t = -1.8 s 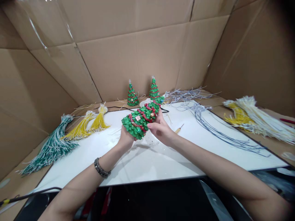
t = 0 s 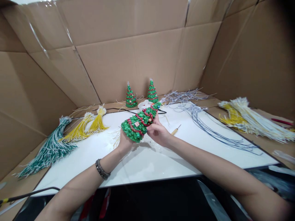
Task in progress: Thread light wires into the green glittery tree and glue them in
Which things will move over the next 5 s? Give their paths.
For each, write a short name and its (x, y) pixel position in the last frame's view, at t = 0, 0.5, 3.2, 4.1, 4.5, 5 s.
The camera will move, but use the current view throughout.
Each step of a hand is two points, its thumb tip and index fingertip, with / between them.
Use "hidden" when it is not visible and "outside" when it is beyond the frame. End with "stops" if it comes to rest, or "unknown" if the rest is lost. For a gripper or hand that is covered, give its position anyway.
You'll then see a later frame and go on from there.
large green glittery tree: (139, 123) (139, 123) (137, 123) (171, 95) (167, 100) (169, 101)
right hand: (147, 130)/(149, 106) (145, 129)/(148, 109) (137, 139)/(142, 114) (172, 98)/(177, 91) (172, 97)/(173, 90) (172, 97)/(173, 89)

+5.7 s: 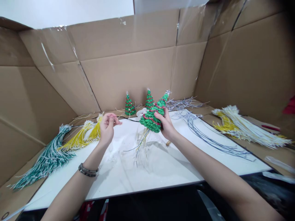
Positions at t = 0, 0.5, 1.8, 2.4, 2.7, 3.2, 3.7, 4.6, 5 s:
large green glittery tree: (154, 117) (151, 121) (147, 124) (148, 124) stops
single yellow light wire: (111, 125) (114, 133) (115, 111) (124, 131) (124, 128) (126, 127) (126, 130) (129, 123) (126, 114)
left hand: (115, 115)/(117, 117) (115, 120)/(119, 119) (123, 114)/(127, 121) (140, 135)/(132, 131) (143, 132)/(131, 130) (141, 129)/(130, 129) (140, 128)/(125, 128) (132, 125)/(129, 126) (128, 119)/(132, 124)
right hand: (155, 113)/(159, 107) (150, 119)/(154, 111) (142, 123)/(149, 114) (144, 121)/(151, 112) stops

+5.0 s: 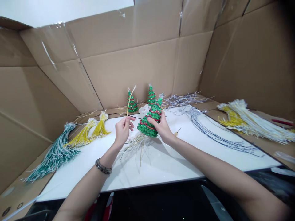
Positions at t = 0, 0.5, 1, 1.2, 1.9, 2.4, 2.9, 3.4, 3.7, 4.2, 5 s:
single yellow light wire: (128, 110) (115, 116) (127, 126) (129, 147) (128, 147) (126, 145) (126, 141) (145, 132) (150, 123) (142, 134) (139, 144)
left hand: (130, 116)/(134, 121) (135, 120)/(127, 124) (142, 125)/(136, 124) (144, 127)/(140, 128) (146, 130)/(146, 130) (147, 129)/(148, 128) (146, 128)/(145, 130) (147, 127)/(145, 126) (151, 129)/(148, 125) (141, 124)/(142, 128) (147, 128)/(145, 128)
right hand: (148, 117)/(155, 110) (148, 117)/(155, 110) (148, 117)/(155, 108) (148, 117)/(157, 107) (148, 118)/(157, 107) (147, 119)/(155, 109) (147, 118)/(155, 110) (156, 112)/(159, 113) (151, 115)/(156, 114) (156, 111)/(159, 111) (152, 114)/(157, 111)

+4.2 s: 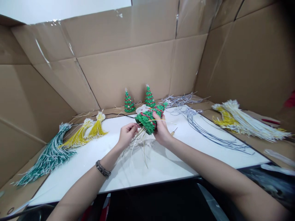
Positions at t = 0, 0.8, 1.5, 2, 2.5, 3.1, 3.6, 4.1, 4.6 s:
large green glittery tree: (150, 119) (146, 121) (139, 119) (137, 119) (132, 115) stops
single yellow light wire: (139, 134) (136, 144) (115, 146) (112, 145) (107, 141) stops
white hot glue gun: (142, 109) (142, 109) hidden hidden (173, 96) (145, 123) stops
left hand: (138, 125)/(139, 128) (144, 128)/(141, 128) (135, 123)/(132, 122) (132, 124)/(131, 122) (126, 119)/(125, 119) (127, 122)/(124, 118) (128, 121)/(126, 117) (127, 125)/(127, 118) (129, 124)/(127, 119)

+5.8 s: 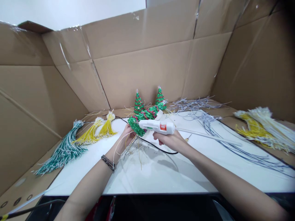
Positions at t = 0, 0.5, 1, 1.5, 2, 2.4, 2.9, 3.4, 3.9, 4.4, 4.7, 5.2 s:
large green glittery tree: (144, 117) (137, 114) (138, 115) (153, 126) (156, 128) (157, 128) (157, 129) (157, 128) (149, 123) stops
single yellow light wire: (118, 142) (119, 138) (120, 139) (144, 153) (148, 164) (150, 166) (151, 167) (152, 169) (145, 164) stops
white hot glue gun: (158, 126) (170, 103) (153, 110) stops
left hand: (141, 124)/(139, 121) (135, 118)/(133, 115) (136, 120)/(133, 116) (154, 131)/(150, 133) (156, 135)/(155, 139) (154, 136)/(154, 142) (152, 137)/(156, 145) (152, 136)/(154, 143) (146, 132)/(147, 139) (149, 134)/(150, 139) stops
right hand: (156, 136)/(157, 139) (166, 109)/(167, 110) (154, 111)/(154, 109) (160, 109)/(155, 115) (163, 111)/(159, 116) (164, 110)/(161, 114) (163, 111)/(160, 114) (165, 109)/(163, 111) (153, 129)/(155, 114) (154, 132)/(155, 115) stops

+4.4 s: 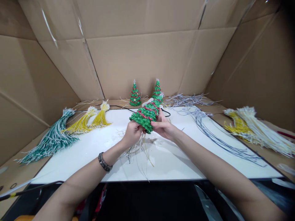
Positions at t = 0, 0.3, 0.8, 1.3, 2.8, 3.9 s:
large green glittery tree: (147, 115) (146, 115) (147, 115) (147, 116) (147, 115) (164, 110)
right hand: (151, 124)/(152, 106) (150, 124)/(152, 108) (150, 126)/(153, 108) (150, 126)/(152, 105) (150, 123)/(156, 100) (175, 98)/(172, 95)

